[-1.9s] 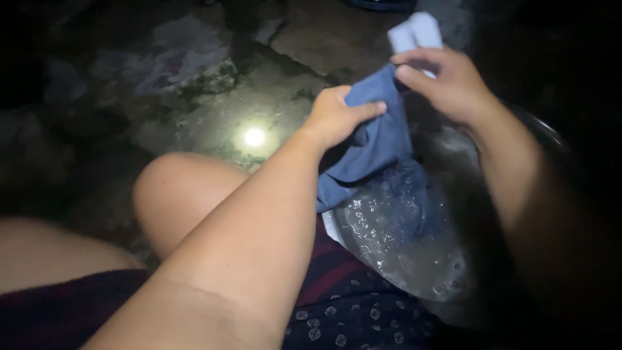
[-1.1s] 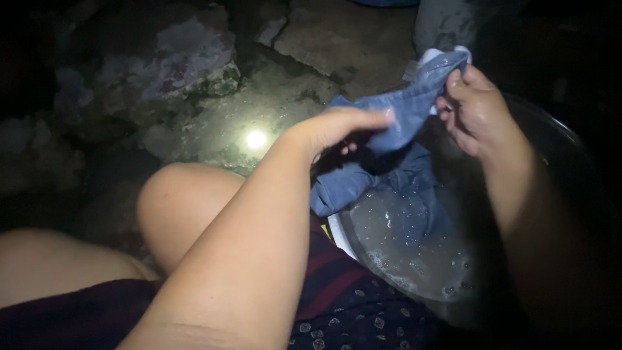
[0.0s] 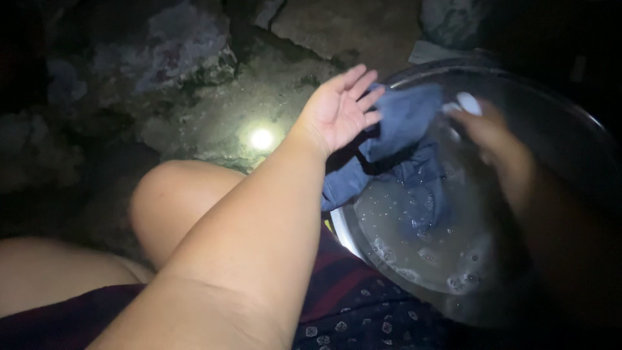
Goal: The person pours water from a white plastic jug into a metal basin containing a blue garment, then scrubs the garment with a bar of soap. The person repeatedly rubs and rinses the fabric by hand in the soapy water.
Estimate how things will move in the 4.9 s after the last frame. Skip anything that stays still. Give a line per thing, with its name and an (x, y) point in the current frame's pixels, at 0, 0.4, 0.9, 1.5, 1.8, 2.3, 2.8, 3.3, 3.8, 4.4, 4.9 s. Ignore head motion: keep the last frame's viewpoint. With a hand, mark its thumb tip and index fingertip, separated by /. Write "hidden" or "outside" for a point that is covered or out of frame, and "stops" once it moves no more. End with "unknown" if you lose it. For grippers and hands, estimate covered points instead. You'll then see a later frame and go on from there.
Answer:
blue garment: (400, 141) (393, 140) (390, 148) (411, 123) (371, 109) (376, 115) (385, 132) (376, 134) (353, 139) (346, 134) (346, 138)
white scrub brush: (463, 105) (439, 157) (445, 159) (449, 17) (457, 54) (430, 41) (403, 64) (381, 83) (339, 88) (333, 82) (355, 76)
left hand: (351, 72)/(365, 74) (382, 111)/(375, 126) (386, 132)/(383, 128) (402, 73)/(404, 80) (334, 47)/(352, 48) (327, 50)/(363, 61) (339, 70)/(376, 73) (348, 85)/(378, 83) (338, 87)/(366, 87) (330, 80)/(358, 80) (294, 69)/(349, 72)
right hand: (446, 108)/(458, 105) (398, 180)/(447, 146) (415, 168)/(435, 168) (449, 71)/(453, 45) (435, 63)/(428, 64) (415, 73)/(410, 48) (486, 132)/(488, 136) (365, 72)/(383, 77) (346, 79)/(368, 89) (338, 75)/(362, 85) (332, 71)/(358, 81)

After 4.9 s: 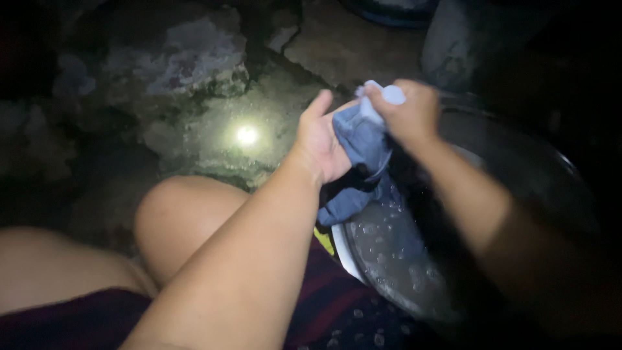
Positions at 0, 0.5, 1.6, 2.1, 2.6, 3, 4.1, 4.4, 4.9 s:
blue garment: (363, 154) (358, 159) (390, 162) (385, 164) (371, 162) (378, 160) (387, 152) (376, 154) (377, 131)
white scrub brush: (377, 100) (347, 112) (410, 209) (396, 248) (379, 119) (394, 107) (436, 167) (439, 192) (432, 176)
left hand: (324, 88)/(372, 96) (301, 79)/(368, 98) (360, 139)/(375, 124) (351, 152)/(377, 139) (361, 138)/(382, 111) (360, 135)/(379, 110) (358, 118)/(357, 133) (344, 97)/(360, 98) (352, 93)/(356, 99)
right hand: (358, 94)/(379, 105) (342, 102)/(366, 110) (418, 203)/(415, 207) (383, 228)/(385, 223) (378, 103)/(391, 110) (379, 91)/(395, 101) (441, 131)/(439, 127) (430, 153)/(418, 146) (454, 136)/(436, 129)

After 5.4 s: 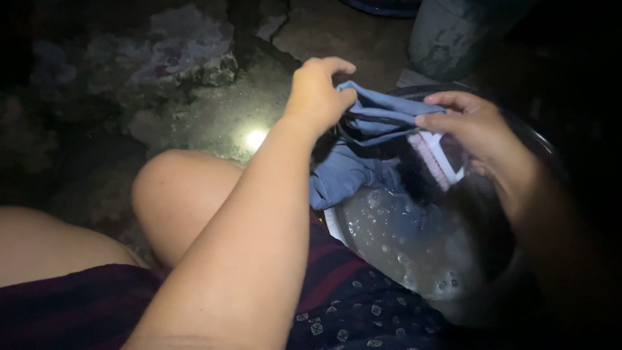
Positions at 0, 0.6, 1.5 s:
blue garment: (369, 131) (358, 134) (353, 111)
white scrub brush: (437, 157) (417, 113) (362, 146)
left hand: (351, 94)/(350, 69) (316, 75)/(334, 77) (344, 60)/(365, 78)
right hand: (425, 124)/(427, 106) (399, 65)/(408, 59) (350, 100)/(350, 91)

